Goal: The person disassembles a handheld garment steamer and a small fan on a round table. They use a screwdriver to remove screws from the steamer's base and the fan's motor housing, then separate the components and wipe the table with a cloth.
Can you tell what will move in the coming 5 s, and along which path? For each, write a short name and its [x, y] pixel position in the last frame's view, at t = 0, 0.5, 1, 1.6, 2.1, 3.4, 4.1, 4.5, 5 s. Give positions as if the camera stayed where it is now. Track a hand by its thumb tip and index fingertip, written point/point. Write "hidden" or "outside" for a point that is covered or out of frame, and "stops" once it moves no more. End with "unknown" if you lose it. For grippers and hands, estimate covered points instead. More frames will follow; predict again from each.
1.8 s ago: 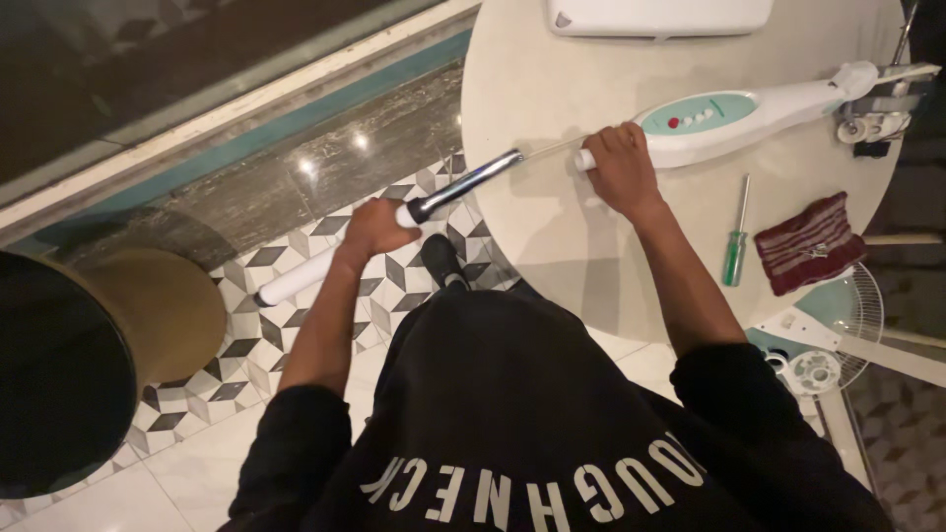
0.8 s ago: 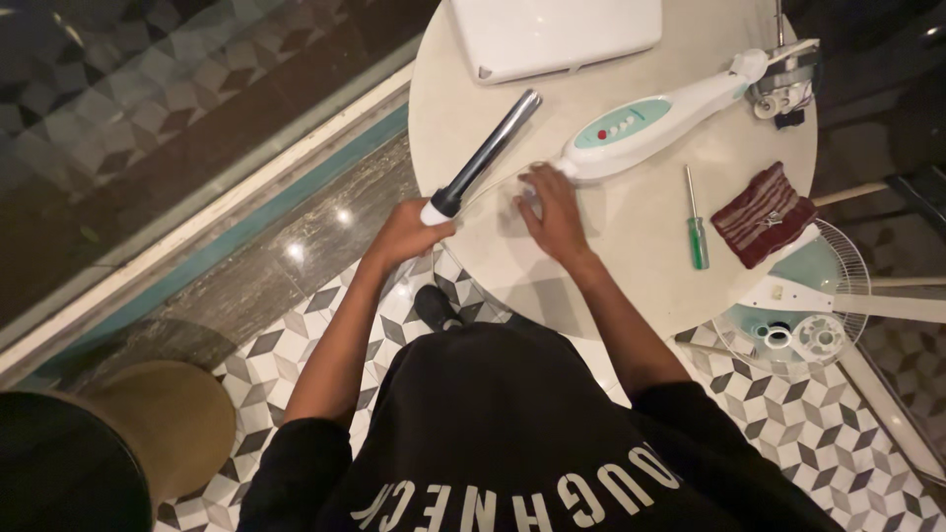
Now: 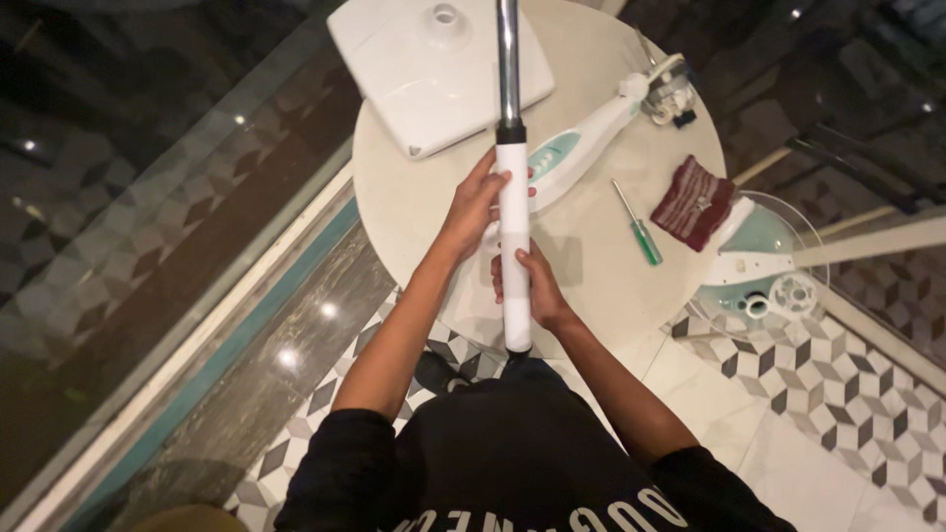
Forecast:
white and chrome fan pole: [511, 170] [596, 236] [649, 267] [759, 304] [770, 354] [816, 404] [722, 300] [619, 228] [593, 208]
left hand: [504, 175]/[504, 148] [603, 258]/[597, 213] [658, 291]/[656, 257] [735, 361]/[718, 322] [731, 350]/[721, 346] [815, 411]/[795, 383] [705, 330]/[672, 302] [602, 278]/[578, 266] [569, 266]/[541, 263]
right hand: [519, 252]/[505, 241] [561, 297]/[568, 276] [644, 314]/[650, 294] [751, 322]/[746, 313] [807, 359]/[791, 350] outside [872, 286]/[883, 279] [715, 175]/[735, 165] [620, 210]/[626, 193]

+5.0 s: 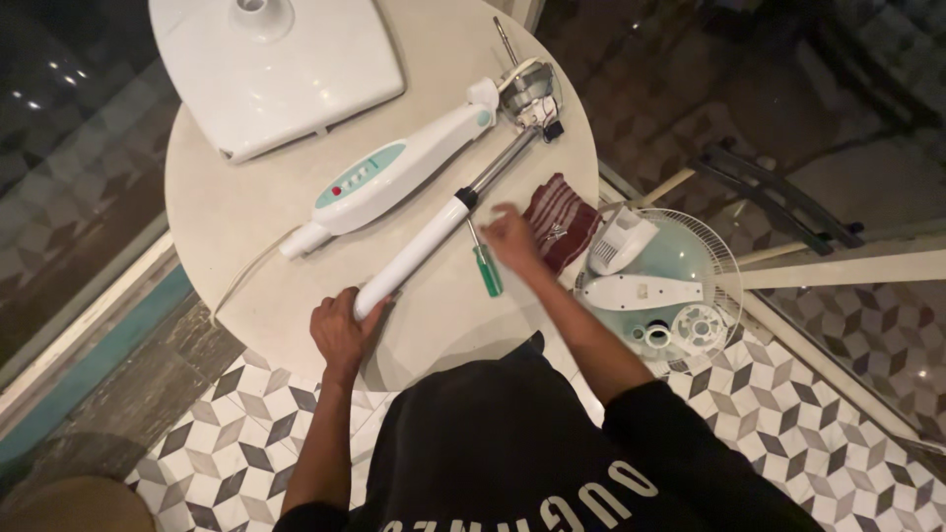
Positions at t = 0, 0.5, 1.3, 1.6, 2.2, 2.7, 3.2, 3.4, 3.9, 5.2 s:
white and chrome fan pole: [442, 226] [448, 225] [460, 250] [466, 247] [468, 258] stops
green-handled screwdriver: [479, 250] [494, 291] [492, 292] [493, 291] [502, 292] stops
left hand: [387, 297]/[357, 293] [393, 296]/[361, 293] [402, 311]/[372, 299] [402, 316]/[367, 290] [427, 367]/[385, 332] [445, 409]/[402, 375] [366, 371]/[322, 340] [324, 339]/[282, 303] [352, 256]/[326, 194] [352, 241]/[337, 192]
right hand: [480, 227]/[492, 208] [485, 305]/[500, 285] [477, 302]/[499, 285] [484, 304]/[504, 283] [512, 323]/[523, 300] [520, 339]/[525, 319] [458, 331]/[460, 314] [411, 318]/[414, 302] [388, 321]/[395, 305] [387, 200]/[395, 196]

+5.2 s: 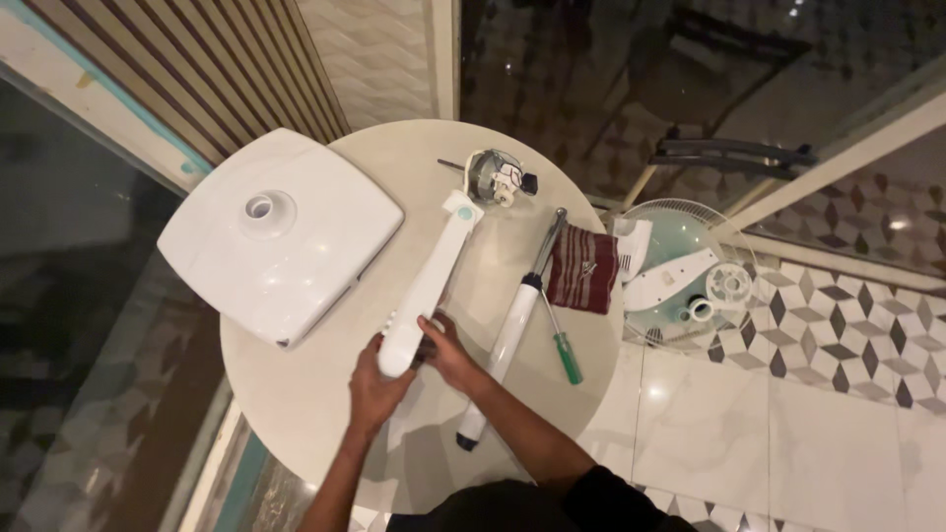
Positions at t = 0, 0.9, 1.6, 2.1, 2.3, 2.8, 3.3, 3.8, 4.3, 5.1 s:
white and teal fan body with motor: [430, 284] [412, 282] [418, 285] [418, 291] [428, 293] [453, 301] [461, 306] [451, 303] [454, 303] [492, 278]
left hand: [414, 368]/[380, 333] [394, 357]/[374, 326] [393, 353]/[394, 335] [393, 359]/[402, 352] [400, 358]/[409, 350] [436, 395]/[415, 357] [446, 419]/[415, 366] [445, 414]/[419, 362] [450, 405]/[413, 357] [486, 376]/[450, 328]
right hand: [424, 319]/[423, 312] [390, 315]/[418, 305] [444, 298]/[431, 299] [446, 312]/[442, 310] [454, 315]/[451, 312] [483, 327]/[477, 323] [483, 332]/[485, 328] [470, 322]/[479, 320] [471, 321]/[487, 303] [506, 297]/[520, 280]

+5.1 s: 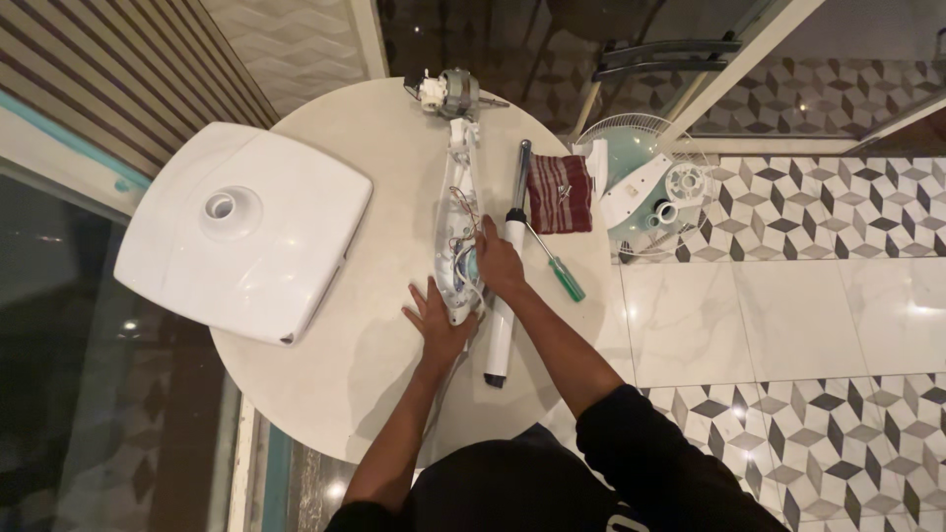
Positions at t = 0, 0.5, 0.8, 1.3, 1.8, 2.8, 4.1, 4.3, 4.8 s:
white and chrome fan pole: [510, 254] [506, 250] [498, 227] [503, 223] [503, 223] [503, 223] [500, 244] [500, 247] [480, 224]
green-handled screwdriver: [554, 262] [554, 262] [554, 262] [554, 262] [525, 272] stops
left hand: [477, 317]/[431, 281] [476, 310]/[430, 274] [475, 309]/[431, 274] [475, 308]/[431, 273] [475, 306]/[428, 280] [463, 348]/[442, 322] [446, 313]/[412, 305] [459, 302]/[428, 295] [447, 299]/[431, 291]
right hand: [478, 237]/[487, 217] [493, 276]/[520, 248] [491, 255]/[513, 226] [508, 254]/[521, 232] [521, 279]/[529, 269] [526, 324]/[544, 304] [490, 345]/[515, 310] [484, 336]/[510, 300] [462, 311]/[476, 284]

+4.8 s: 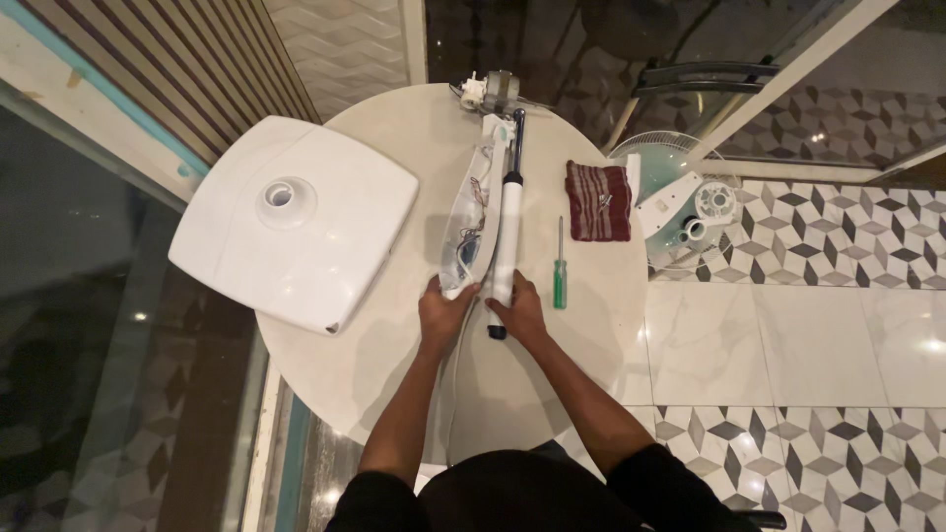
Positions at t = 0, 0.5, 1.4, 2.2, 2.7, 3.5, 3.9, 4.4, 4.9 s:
white and chrome fan pole: [508, 220] [470, 203] [465, 199] [455, 198] stops
white and teal fan body with motor: [479, 205] [435, 199] [430, 203] [421, 200] stops
left hand: [477, 285]/[460, 279] [446, 275]/[429, 274] [443, 292]/[409, 285] [499, 378]/[492, 348] [494, 303]/[473, 277] [545, 325]/[522, 293] [564, 291]/[545, 258] [580, 233]/[560, 204] [580, 238]/[552, 208]
right hand: [487, 302]/[502, 277] [463, 292]/[478, 255] [464, 296]/[485, 263] [517, 355]/[518, 336] [568, 305]/[568, 297] [581, 293]/[579, 281] [600, 245]/[600, 229] [581, 215]/[571, 190] [579, 215]/[572, 204]

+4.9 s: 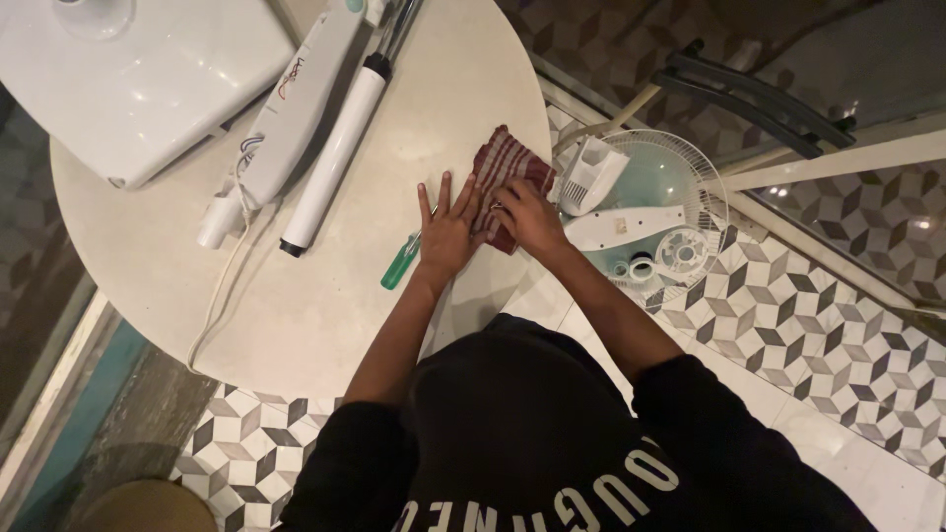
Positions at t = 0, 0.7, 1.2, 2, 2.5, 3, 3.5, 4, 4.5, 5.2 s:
bunch of small metal screws: [497, 205] hidden hidden [506, 207] [508, 194] [492, 101] [490, 71] [489, 40] stops
left hand: [488, 236]/[476, 186] [488, 240]/[474, 188] [489, 232]/[478, 186] [494, 236]/[479, 188] [492, 239]/[477, 190] [495, 147]/[449, 105] [505, 74]/[458, 44] stops
right hand: [496, 213]/[495, 197] [496, 222]/[491, 213] [504, 211]/[494, 205] [505, 212]/[500, 207] [513, 194]/[509, 184] [494, 102]/[490, 94] [485, 45]/[479, 39] [487, 55]/[477, 33] [500, 58]/[500, 24] [515, 74]/[515, 48]

